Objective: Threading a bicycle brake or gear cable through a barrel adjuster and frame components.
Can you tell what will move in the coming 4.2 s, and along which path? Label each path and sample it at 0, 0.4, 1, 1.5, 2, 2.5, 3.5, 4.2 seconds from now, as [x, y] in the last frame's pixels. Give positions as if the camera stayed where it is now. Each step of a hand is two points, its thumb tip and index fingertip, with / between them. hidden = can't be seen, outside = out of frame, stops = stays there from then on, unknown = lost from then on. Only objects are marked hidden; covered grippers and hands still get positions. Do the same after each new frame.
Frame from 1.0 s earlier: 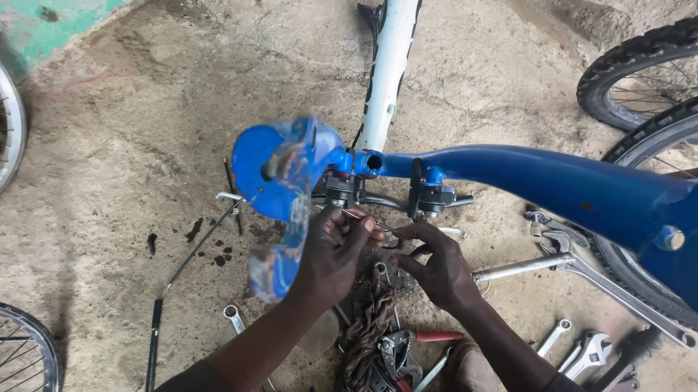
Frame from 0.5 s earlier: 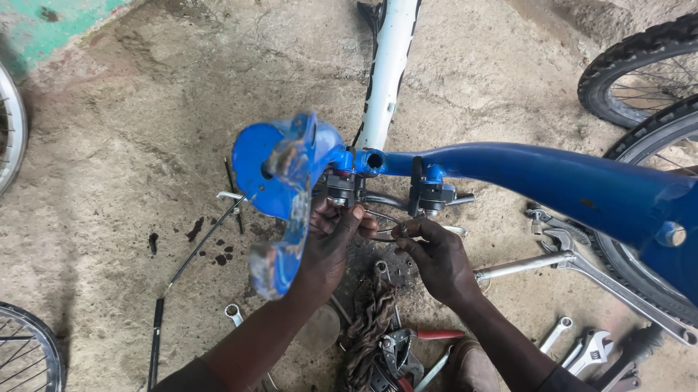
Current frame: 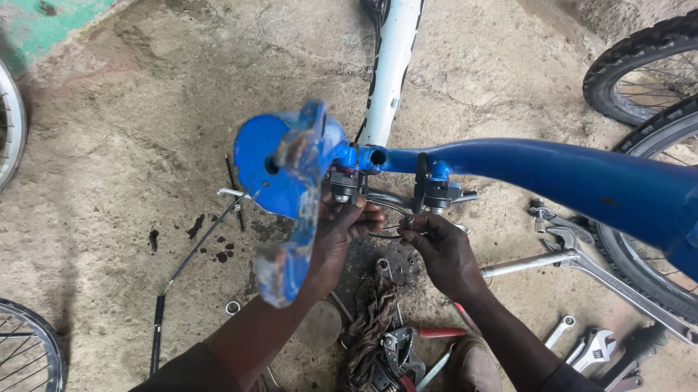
black brake cable with inner wire: [389, 236] [397, 232] [401, 232] [401, 232] [404, 229] [404, 231] [403, 222] [412, 222]
left hand: [363, 199]/[361, 201] [383, 198]/[381, 201] [383, 196]/[381, 201] [389, 187]/[385, 192] [398, 183]/[391, 188] [396, 188]/[393, 193] [396, 184]/[392, 188] [390, 190]/[383, 199]
right hand: [405, 234]/[404, 224] [417, 221]/[418, 214] [445, 205]/[454, 201] [432, 196]/[427, 200] [426, 195]/[419, 200] [416, 196]/[411, 205] [422, 223]/[421, 215] [433, 201]/[429, 196]

